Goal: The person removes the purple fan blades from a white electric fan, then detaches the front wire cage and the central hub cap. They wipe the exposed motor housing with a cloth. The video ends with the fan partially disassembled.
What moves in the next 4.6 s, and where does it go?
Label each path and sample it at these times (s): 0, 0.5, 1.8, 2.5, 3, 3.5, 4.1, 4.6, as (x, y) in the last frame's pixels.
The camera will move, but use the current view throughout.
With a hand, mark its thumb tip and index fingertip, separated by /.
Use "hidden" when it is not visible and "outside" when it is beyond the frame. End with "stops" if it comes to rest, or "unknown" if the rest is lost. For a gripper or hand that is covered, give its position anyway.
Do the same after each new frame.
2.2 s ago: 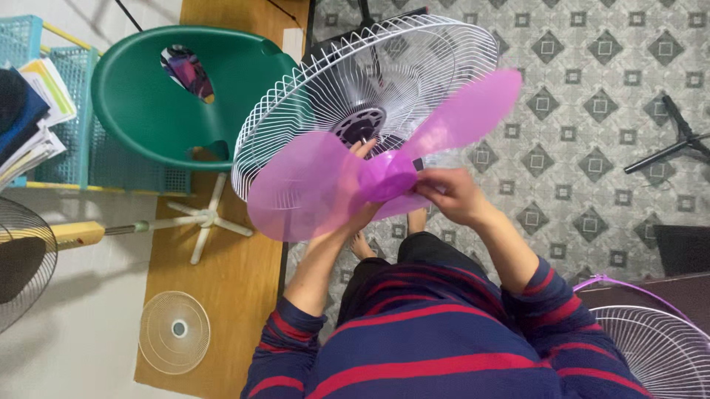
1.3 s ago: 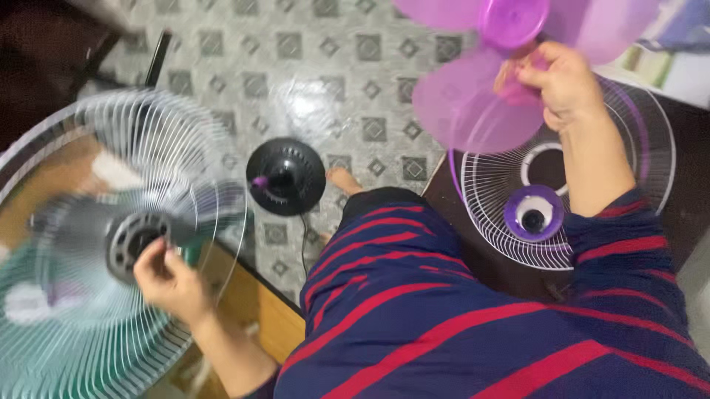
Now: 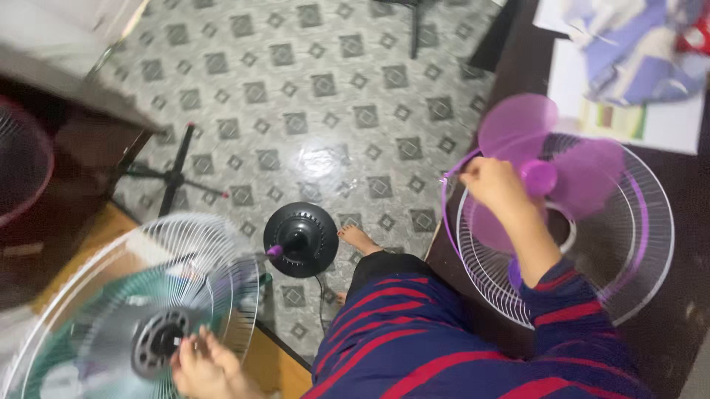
black stand fan with white wire guard: (144, 327) (144, 327) (144, 327) (144, 327) (144, 327) (125, 308) (130, 301) (148, 276)
black guard lock nut: (166, 340) (166, 340) (131, 334) (133, 336) (122, 340) (138, 323) (131, 330) (136, 324)
left hand: (180, 344)/(181, 343) (181, 320)/(182, 313) (154, 323)/(175, 301) (157, 328)/(177, 303) outside outside outside outside
right hand: (464, 179)/(471, 174) (216, 302)/(201, 288) (175, 316)/(178, 317) (176, 320)/(184, 322) (154, 292)/(165, 311) (153, 285)/(165, 286) (152, 291)/(158, 288) (173, 312)/(179, 281)

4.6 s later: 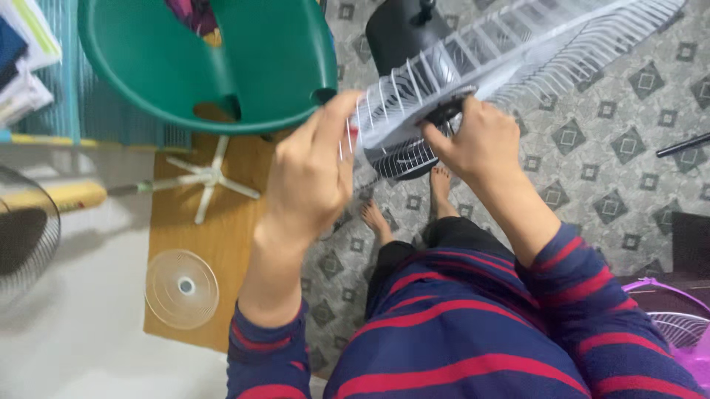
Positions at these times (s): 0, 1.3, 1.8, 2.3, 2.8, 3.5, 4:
black stand fan with white wire guard: (466, 80) (474, 104) (473, 97) (463, 98) (463, 98) (343, 157) (344, 166)
black guard lock nut: (446, 112) (456, 128) (461, 123) (450, 124) (404, 160) (363, 168) (354, 169)
left hand: (345, 135)/(355, 93) (350, 151)/(364, 110) (362, 145)/(378, 103) (372, 209)/(351, 168) (395, 168)/(403, 162) (372, 162)/(363, 168) (366, 164)/(347, 170)
right hand: (423, 126)/(460, 112) (447, 132)/(443, 143) (443, 129)/(448, 126) (462, 120)/(451, 128) (498, 151)/(513, 134) (381, 154)/(342, 155) (378, 166)/(326, 165)

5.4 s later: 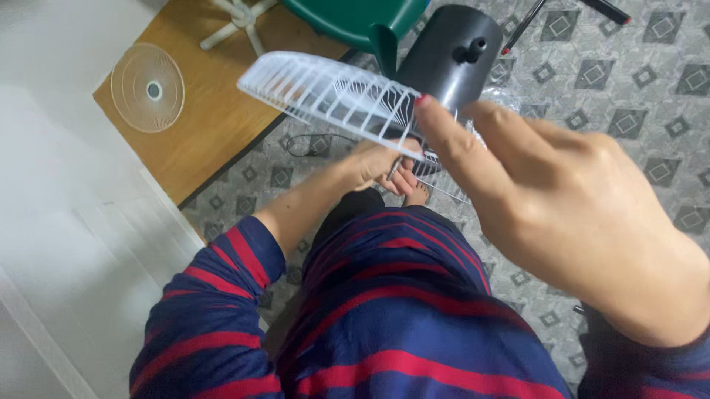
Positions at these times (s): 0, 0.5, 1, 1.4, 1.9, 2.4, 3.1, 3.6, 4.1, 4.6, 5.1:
black stand fan with white wire guard: (410, 120) (480, 134) (535, 166) (536, 181) (544, 212) (541, 211) (571, 178) (587, 199) (584, 205) (616, 203) (602, 204)
black guard lock nut: (408, 144) (456, 164) (511, 187) (514, 188) (511, 192) (511, 196) (532, 191) (538, 207) (536, 217) (547, 207) (518, 191)
left hand: (419, 150)/(411, 165) (452, 187)/(464, 193) (454, 239)/(500, 228) (497, 180)/(621, 128) (516, 195)/(651, 166) (515, 197)/(657, 163) (563, 230)/outside (576, 273)/outside (610, 265)/outside (549, 264)/outside (513, 229)/outside
right hand: (498, 170)/(433, 97) (586, 197)/(633, 137) (531, 202)/(496, 187) (533, 189)/(495, 178) (520, 198)/(509, 199) (514, 200)/(489, 201) (530, 180)/(541, 197) (551, 202)/(544, 209) (551, 208)/(542, 219) (535, 232)/(545, 211) (522, 192)/(493, 203)

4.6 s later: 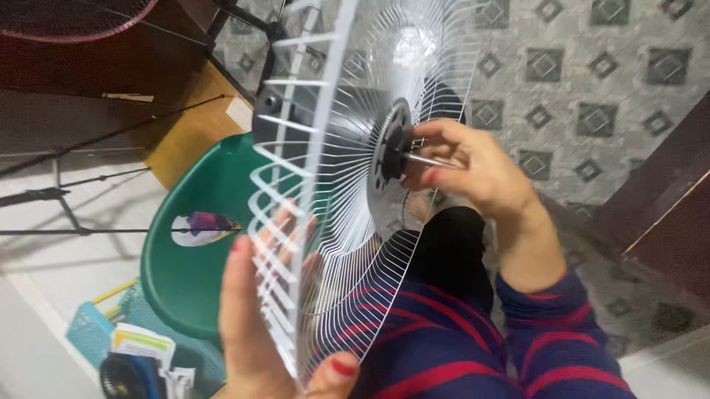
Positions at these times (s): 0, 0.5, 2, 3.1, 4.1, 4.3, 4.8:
black stand fan with white wire guard: (361, 144) (366, 156) (377, 171) (395, 168) (400, 130) stops
black guard lock nut: (397, 151) (399, 151) (403, 165) (421, 152) (417, 148) (421, 149) (440, 163)
left hand: (349, 351)/(225, 241) (352, 324)/(271, 240) (363, 317)/(303, 224) (382, 319)/(321, 246) (411, 159)/(415, 146) (411, 154)/(415, 143) (428, 146)/(427, 141)
right hand: (421, 165)/(407, 140) (397, 151)/(417, 169) (389, 189)/(433, 167) (417, 161)/(423, 146) (417, 168)/(414, 139) (421, 166)/(417, 141) (436, 178)/(425, 161)

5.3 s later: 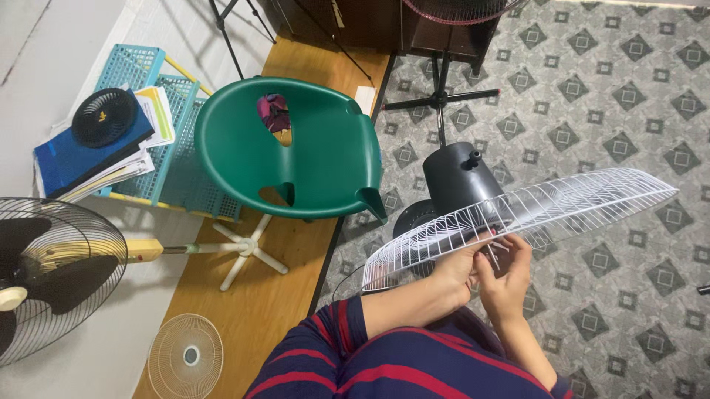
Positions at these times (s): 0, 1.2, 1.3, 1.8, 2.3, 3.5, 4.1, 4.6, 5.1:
black guard lock nut: (486, 239) (479, 235) (480, 237) (478, 234) (476, 231) (484, 229) (490, 226) stops
left hand: (490, 236)/(485, 239) (484, 260)/(494, 257) (484, 259)/(495, 255) (480, 259)/(488, 256) (479, 256)/(486, 255) (458, 240)/(470, 239) (459, 243)/(468, 239) (482, 231)/(487, 228) (484, 228)/(484, 228)
right hand: (479, 255)/(503, 236) (514, 240)/(491, 245) (515, 242)/(492, 246) (507, 238)/(491, 245) (496, 229)/(478, 239) (493, 228)/(481, 233) (481, 230)/(503, 231) (488, 231)/(510, 220) (487, 233)/(502, 223)

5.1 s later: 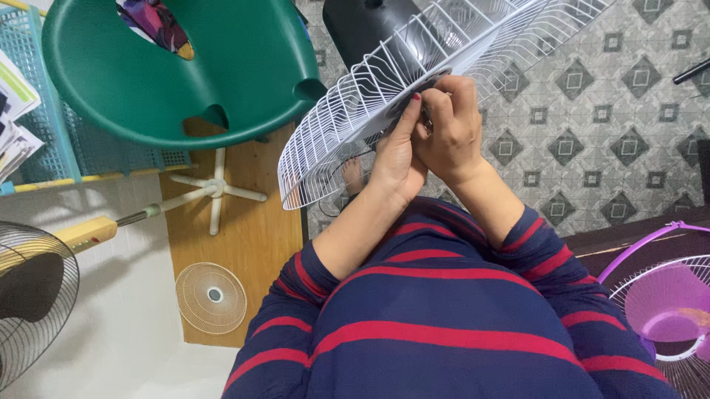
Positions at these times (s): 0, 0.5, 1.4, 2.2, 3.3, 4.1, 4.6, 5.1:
left hand: (413, 104)/(416, 103) (410, 110)/(423, 102) (404, 112)/(420, 107) (399, 111)/(427, 98) (397, 117)/(412, 114) (395, 109)/(406, 102) (402, 100)/(408, 95) (400, 107)/(407, 107)
right hand: (417, 111)/(427, 95) (415, 119)/(430, 100) (401, 174)/(435, 125) (412, 132)/(432, 87) (423, 89)/(440, 81) (411, 114)/(428, 99) (411, 117)/(427, 107) (442, 74)/(423, 90)

